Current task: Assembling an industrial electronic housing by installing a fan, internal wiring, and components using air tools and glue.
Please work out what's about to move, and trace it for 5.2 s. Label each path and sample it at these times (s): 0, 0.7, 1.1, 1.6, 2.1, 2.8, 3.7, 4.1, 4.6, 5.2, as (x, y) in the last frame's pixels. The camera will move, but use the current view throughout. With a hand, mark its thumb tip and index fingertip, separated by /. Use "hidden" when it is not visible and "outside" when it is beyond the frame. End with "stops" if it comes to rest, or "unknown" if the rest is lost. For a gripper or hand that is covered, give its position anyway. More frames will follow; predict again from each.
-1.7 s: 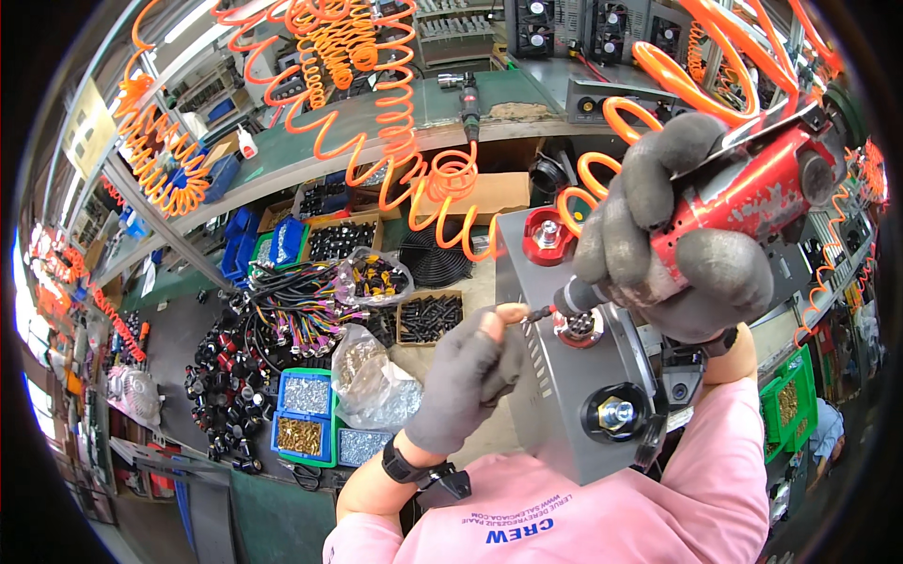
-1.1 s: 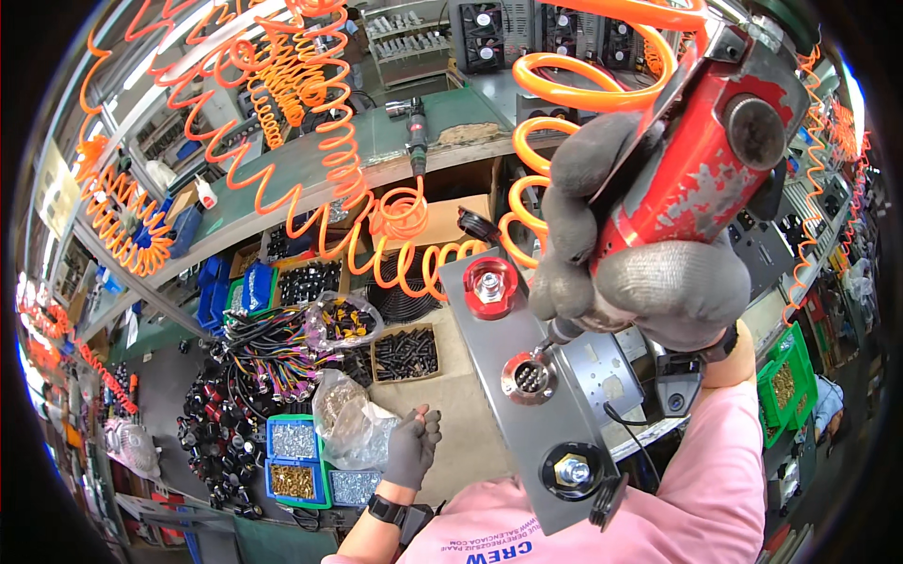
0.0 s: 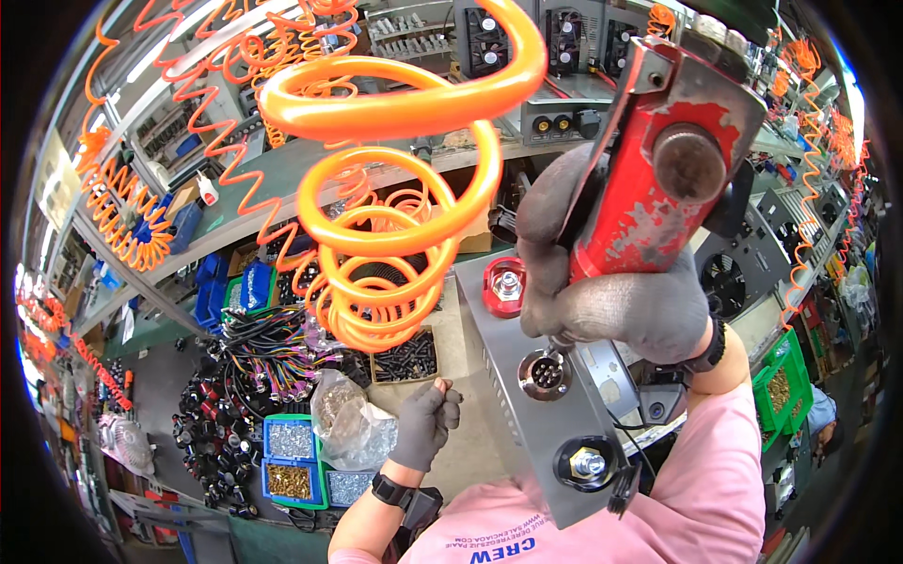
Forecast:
red pneumatic screwdriver: (656, 190) hidden hidden (805, 247) (823, 374) (509, 523) outside outside (608, 546) (564, 528)
grey L-shaped metal housing: (553, 388) (553, 388) (553, 388) (537, 382) (454, 448) (580, 404) (635, 445) (645, 445) (625, 424) (568, 424)
orange coiled air hose: (388, 226) hidden hidden (568, 259) (503, 349) (448, 368) (436, 481) (475, 479) (411, 497) (343, 443)
left hand: (437, 381)/(447, 385) (380, 471)/(392, 473) (334, 480)/(320, 476) (584, 489)/(600, 425) (300, 497)/(269, 428) (423, 373)/(438, 355) (547, 529)/(572, 527) (634, 492)/(643, 464) (561, 468)/(563, 458) (486, 456)/(493, 444)

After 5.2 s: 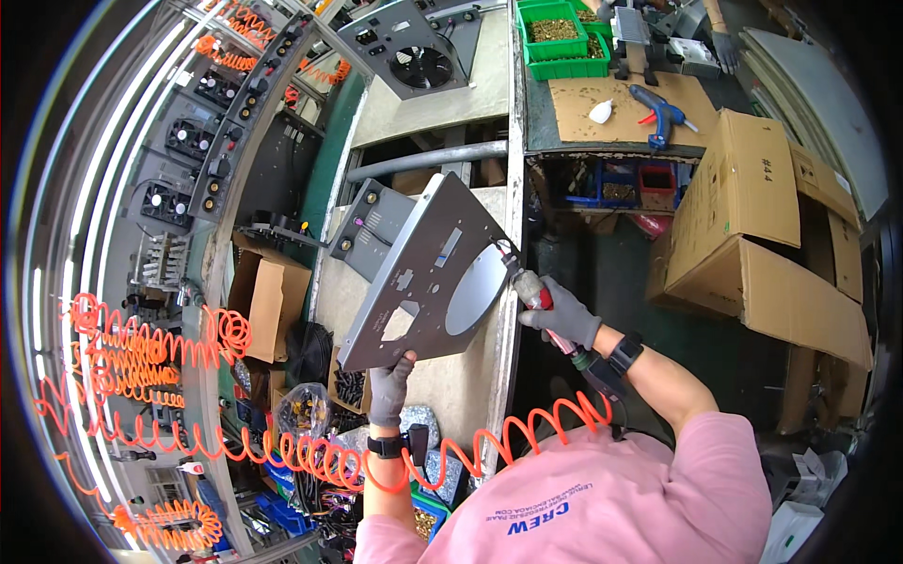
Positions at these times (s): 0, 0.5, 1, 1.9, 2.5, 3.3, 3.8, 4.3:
red pneumatic screwdriver: (545, 307) (556, 287) (555, 281) (558, 353) (569, 363) (609, 381) (570, 414) (550, 417)
orange coiled air hose: (325, 457) (328, 441) (337, 449) (420, 406) (387, 372) (357, 378) (372, 451) (359, 429)
left hand: (413, 354)/(410, 343) (440, 351)/(438, 337) (448, 347)/(437, 330) (579, 531)/(596, 525) (365, 465)/(362, 458) (283, 429)/(284, 429) (292, 407)/(292, 401) (272, 430)/(271, 422)
right hand: (523, 317)/(534, 299) (538, 299)/(542, 282) (537, 292)/(542, 273) (547, 370)/(548, 356) (567, 378)/(557, 364) (617, 396)/(612, 393) (564, 424)/(565, 415) (527, 425)/(547, 407)

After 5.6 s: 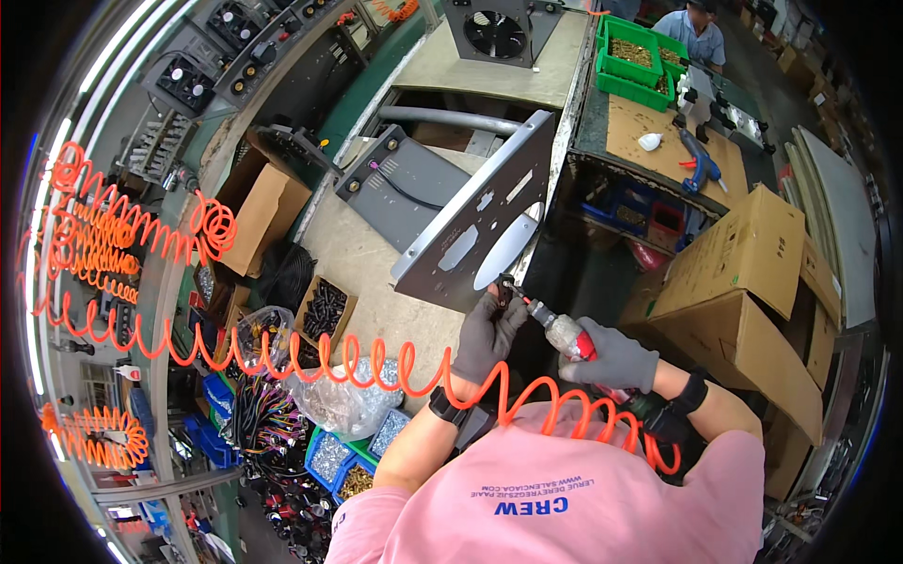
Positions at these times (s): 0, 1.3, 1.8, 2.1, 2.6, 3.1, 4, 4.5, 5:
red pneumatic screwdriver: (584, 348) (581, 338) (576, 334) (579, 331) (578, 335) (579, 335) (569, 329) (560, 322) (560, 330)
orange coiled air hose: (346, 360) (328, 357) (328, 359) (326, 360) (324, 360) (325, 361) (322, 355) stops
small black socket component: (501, 292) (494, 271) (486, 267) (481, 265) (489, 268) (491, 271) (481, 264) (469, 258) (465, 264)
left hand: (487, 289)/(505, 288) (488, 274)/(496, 270) (482, 272)/(497, 274) (471, 267)/(495, 271) (476, 267)/(495, 278) (478, 271)/(499, 279) (474, 266)/(489, 274) (464, 260)/(480, 268) (454, 270)/(466, 275)
right hand: (566, 374)/(578, 344) (560, 357)/(558, 337) (556, 354)/(557, 333) (561, 356)/(559, 329) (561, 359)/(560, 324) (563, 359)/(556, 329) (551, 348)/(548, 329) (544, 340)/(538, 320) (545, 353)/(542, 322)

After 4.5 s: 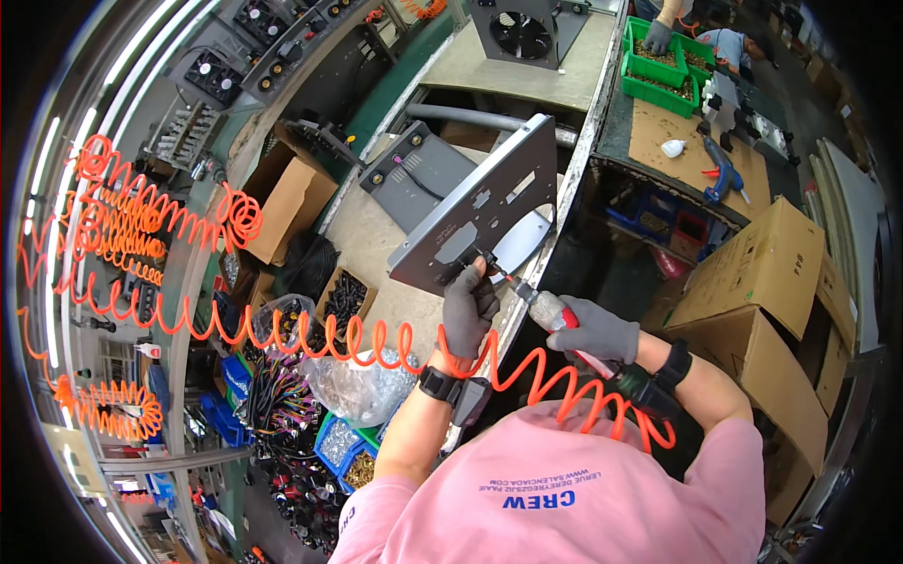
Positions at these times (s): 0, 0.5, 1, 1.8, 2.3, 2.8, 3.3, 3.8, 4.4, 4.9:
red pneumatic screwdriver: (569, 326) (568, 334) (560, 336) (557, 340) (549, 337) (547, 336) (546, 333) (543, 334) (540, 328) (557, 325)
orange coiled air hose: (332, 336) (332, 342) (328, 346) (327, 346) (324, 342) (326, 352) (323, 352) (325, 353) (321, 346) (330, 347)
left hand: (479, 260)/(494, 268) (468, 269)/(481, 275) (469, 276)/(481, 282) (470, 270)/(482, 279) (463, 269)/(477, 281) (472, 281)/(488, 277) (468, 281)/(483, 275) (467, 277)/(483, 275) (457, 267)/(473, 267) (490, 269)/(501, 259)
right hand: (551, 343)/(548, 322) (551, 356)/(552, 324) (544, 359)/(547, 324) (542, 356)/(532, 339) (532, 351)/(529, 333) (528, 352)/(527, 333) (527, 352)/(528, 329) (525, 350)/(523, 329) (521, 348)/(521, 330) (539, 344)/(537, 316)

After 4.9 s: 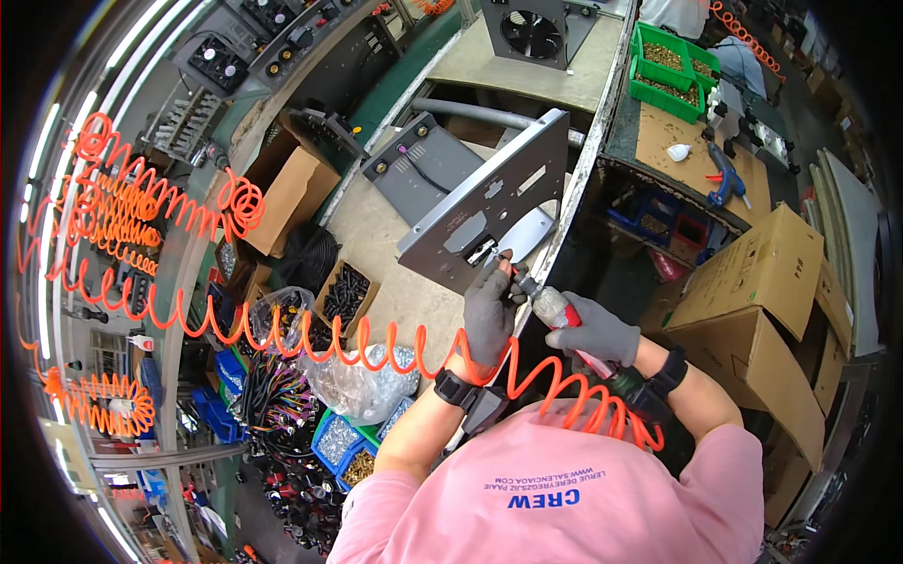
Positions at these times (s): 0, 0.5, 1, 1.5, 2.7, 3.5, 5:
red pneumatic screwdriver: (569, 321) (568, 318) (569, 316) (573, 312) (569, 351) (561, 359) (547, 362)
orange coiled air hose: (336, 341) (338, 337) (339, 334) (335, 336) (402, 313) (360, 316) (313, 344)
left hand: (502, 264)/(512, 255) (500, 261)/(510, 253) (498, 255)/(510, 254) (475, 249)/(485, 248) (378, 460)/(368, 451) (336, 471)/(340, 470) (457, 295)/(476, 289)
right hand: (552, 340)/(547, 312) (551, 337)/(555, 307) (551, 333)/(553, 301) (550, 327)/(550, 310) (553, 360)/(543, 349) (536, 373)/(541, 358) (527, 386)/(532, 348)

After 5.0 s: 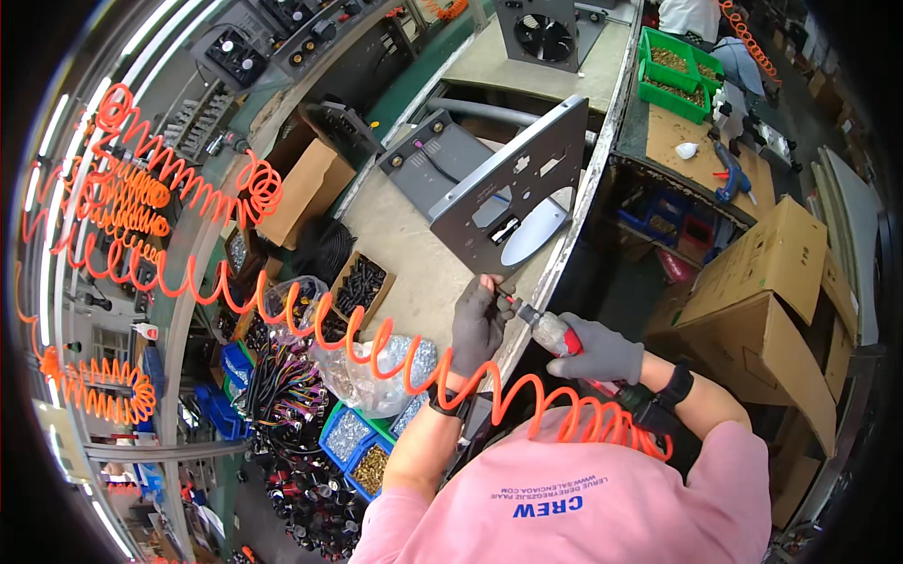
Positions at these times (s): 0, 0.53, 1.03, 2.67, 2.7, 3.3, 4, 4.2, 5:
red pneumatic screwdriver: (570, 345) (554, 324) (551, 320) (510, 357) (507, 358) (497, 320) (504, 270) (508, 238) (508, 161)
grey L-shaped metal housing: (497, 190) (497, 190) (507, 190) (478, 211) (478, 211) (478, 211) (478, 211) (478, 211) (483, 218)
orange coiled air hose: (332, 327) (326, 345) (332, 336) (314, 371) (313, 373) (307, 386) (319, 328) (299, 377) (314, 293)
left hand: (480, 279)/(499, 275) (454, 271)/(447, 256) (465, 266)/(457, 245) (412, 323)/(431, 317) (409, 323)/(429, 317) (366, 393)/(356, 382) (327, 443)/(306, 428) (282, 435)/(253, 431) (484, 190)/(498, 194)
right hand: (552, 368)/(554, 333) (536, 342)/(539, 315) (532, 337)/(539, 315) (503, 383)/(495, 356) (500, 382)/(492, 356) (490, 344)/(474, 300) (502, 305)/(484, 237) (506, 284)/(494, 207) (497, 187)/(478, 143)

